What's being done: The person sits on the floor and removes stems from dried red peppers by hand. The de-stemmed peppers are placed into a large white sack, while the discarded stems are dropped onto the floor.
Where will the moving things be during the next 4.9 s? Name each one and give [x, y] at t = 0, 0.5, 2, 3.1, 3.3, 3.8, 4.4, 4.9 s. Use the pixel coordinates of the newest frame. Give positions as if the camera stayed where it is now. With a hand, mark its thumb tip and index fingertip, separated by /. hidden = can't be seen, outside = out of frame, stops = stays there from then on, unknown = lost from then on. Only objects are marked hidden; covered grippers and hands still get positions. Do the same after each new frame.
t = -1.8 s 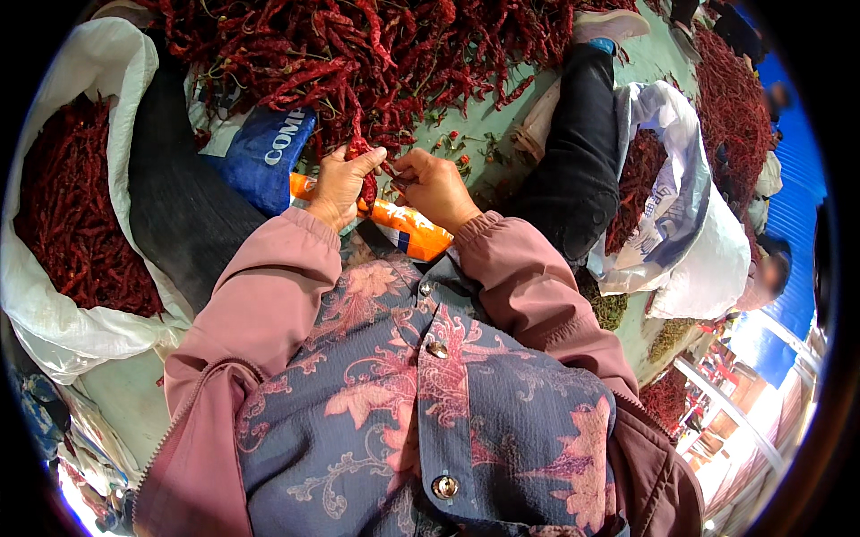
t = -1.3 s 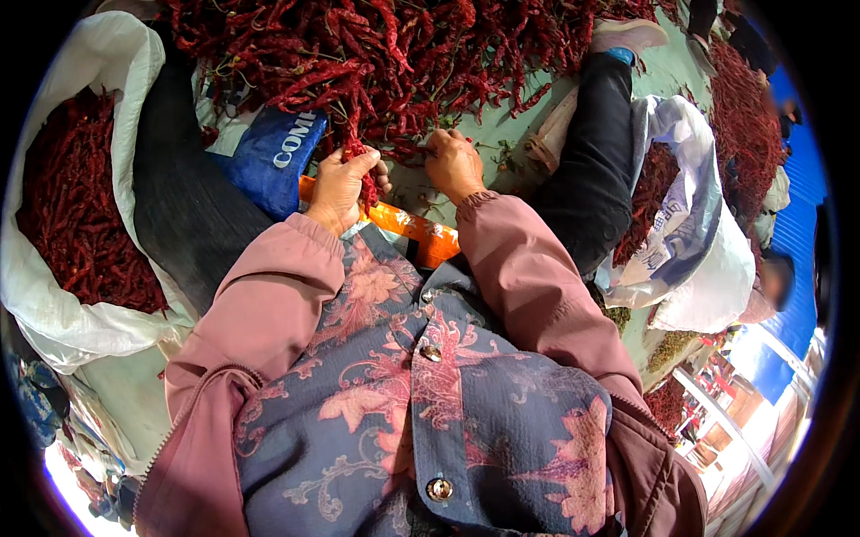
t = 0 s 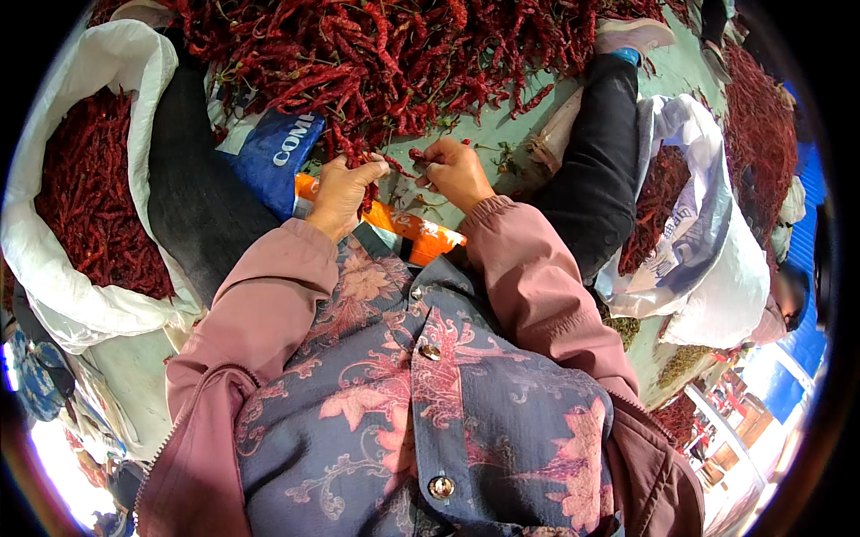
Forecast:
bunch of dried red peppers: [360, 168] [342, 174] [388, 177] hidden hidden hidden hidden hidden
left hand: [384, 163]/[380, 158] [358, 168]/[351, 161] [406, 190]/[403, 182] [81, 192]/[72, 174] [191, 157]/[191, 134] [410, 179]/[413, 182] [446, 187]/[435, 186] [422, 197]/[415, 195]
right hand: [423, 172]/[423, 162] [413, 178]/[412, 161] [420, 180]/[413, 178] [480, 175]/[479, 162] [477, 179]/[476, 163] [438, 206]/[426, 198] [476, 157]/[471, 157] [479, 152]/[471, 139]

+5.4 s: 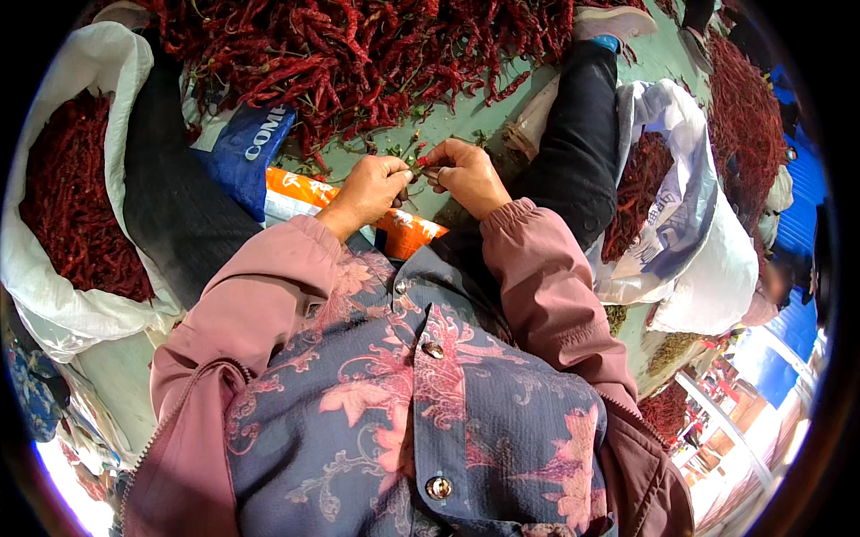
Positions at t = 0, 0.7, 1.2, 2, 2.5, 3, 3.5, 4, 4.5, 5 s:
small red pepper scraps: [421, 164] [432, 191] [648, 199] hidden hidden hidden hidden hidden hidden hidden
left hand: [413, 174]/[410, 184] [427, 194]/[420, 196] [387, 188]/[388, 174] [354, 177]/[358, 169] [358, 175]/[358, 166] [368, 203]/[365, 206] [437, 293]/[430, 288] [383, 198]/[387, 182] [368, 198]/[372, 186] [363, 196]/[366, 184]
right hand: [435, 173]/[427, 162] [442, 189]/[445, 172] [651, 204]/[652, 187] [453, 177]/[446, 168] [381, 186]/[379, 170] [407, 215]/[393, 203] [471, 207]/[473, 198] [605, 159]/[604, 143] [498, 78]/[528, 84] [476, 79]/[501, 77]

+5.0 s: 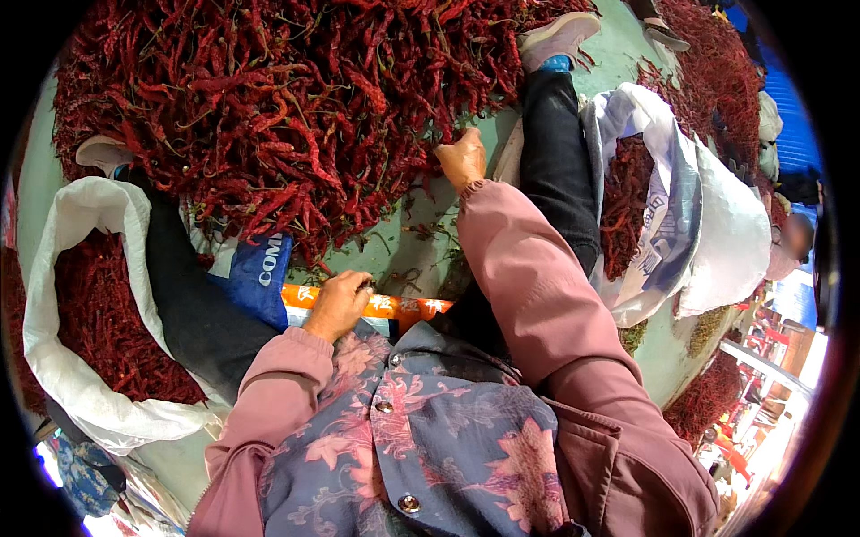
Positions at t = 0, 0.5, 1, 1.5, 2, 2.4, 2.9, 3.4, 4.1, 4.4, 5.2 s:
bunch of dried red peppers: [433, 150] [403, 193] [354, 239] [329, 245] [356, 259] [358, 259] [334, 263] [338, 274] stops
left hand: [368, 291]/[368, 278] [388, 214]/[379, 199] [369, 232]/[369, 227] [349, 246]/[348, 240] [373, 257]/[376, 246] [381, 264]/[382, 257] [361, 266]/[357, 258] [357, 274]/[359, 261] [370, 284]/[366, 276] [365, 277]/[360, 270] [361, 278]/[360, 274]
right hand: [443, 148]/[466, 137] [412, 208]/[424, 181] [387, 254]/[381, 243] [407, 218]/[400, 208] [396, 242]/[389, 246] [394, 248]/[395, 248] [437, 239]/[432, 227] [407, 246]/[396, 249] [409, 248]/[407, 245] [452, 233]/[447, 223] [416, 258]/[417, 258]

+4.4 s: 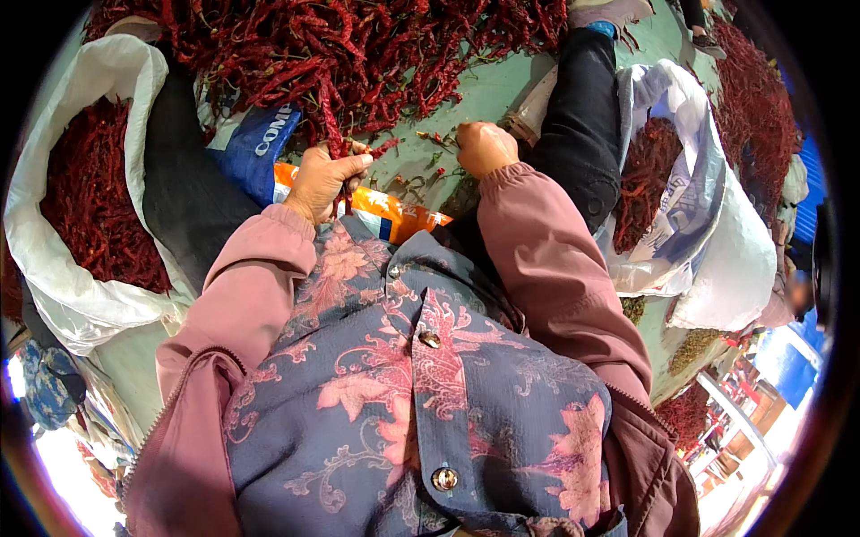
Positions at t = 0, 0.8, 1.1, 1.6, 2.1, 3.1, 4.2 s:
bunch of dried red peppers: [341, 156] [341, 161] [352, 163] [354, 168] [354, 169] [359, 156] [390, 167]
left hand: [369, 162]/[366, 155] [365, 165]/[365, 160] [376, 168]/[373, 154] [379, 173]/[378, 160] [378, 175]/[379, 163] [384, 167]/[384, 151] [404, 194]/[414, 178]
right hand: [468, 151]/[465, 141] [426, 165]/[427, 167] [393, 172]/[390, 175] [400, 170]/[394, 163] [395, 166]/[393, 162] [404, 155]/[408, 160] [416, 163]/[417, 164]

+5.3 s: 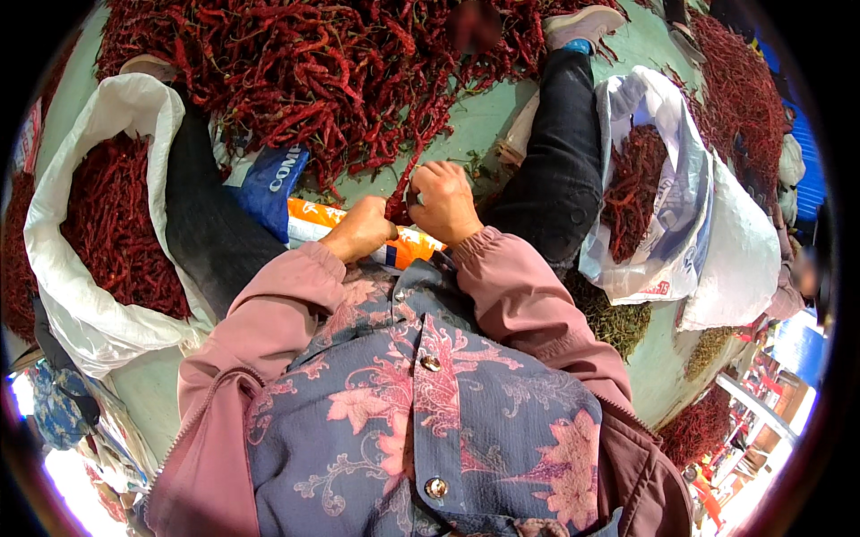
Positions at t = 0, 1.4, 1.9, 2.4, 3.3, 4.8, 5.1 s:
bunch of dried red peppers: [398, 205] [387, 213] [350, 178] [330, 174] [341, 183] [284, 177] [231, 175]
left hand: [396, 231]/[403, 223] [394, 241]/[399, 234] [373, 186]/[377, 185] [340, 164]/[339, 150] [359, 184]/[356, 169] [294, 174]/[295, 159] [234, 163]/[235, 154]
right hand: [420, 195]/[421, 188] [407, 217]/[402, 206] [471, 172]/[465, 159] [379, 208]/[372, 200] [375, 208]/[372, 202] [422, 211]/[403, 211] [447, 217]/[434, 204]

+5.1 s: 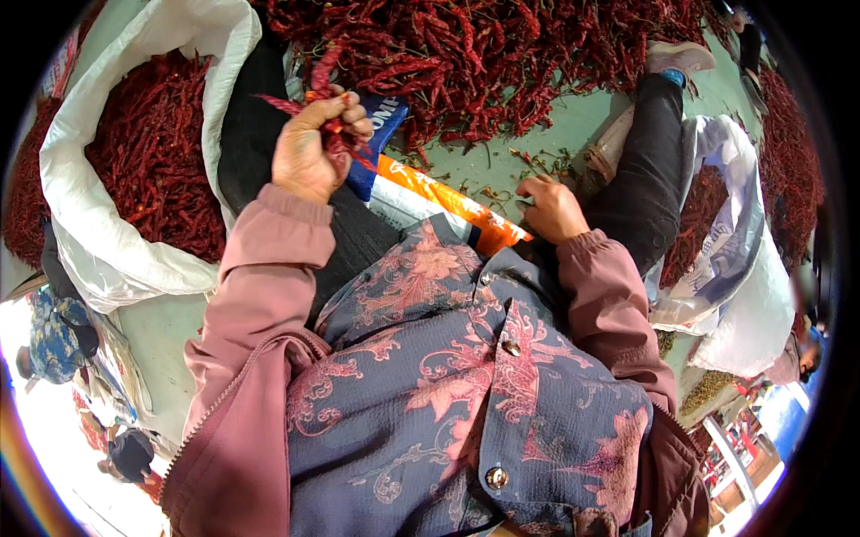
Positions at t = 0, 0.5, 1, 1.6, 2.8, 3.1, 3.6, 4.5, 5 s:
small bunch of dried red peppers: hidden [468, 137] [479, 145] [464, 172] [455, 160] [435, 154] [439, 150] [455, 175] [445, 168]
left hand: [335, 101]/[334, 91] [123, 158]/[108, 140] [424, 166]/[425, 156] [468, 160]/[475, 162] [472, 165]/[484, 163] [454, 159]/[464, 149] [461, 153]/[472, 142] [474, 166]/[477, 172] [464, 169]/[465, 162]
right hand: [533, 209]/[522, 192] [497, 160]/[495, 149] [500, 160]/[502, 150] [473, 198]/[472, 197] [477, 182]/[472, 164] [496, 140]/[498, 124] [493, 152]/[488, 148] [514, 176]/[518, 165] [577, 159]/[576, 143]

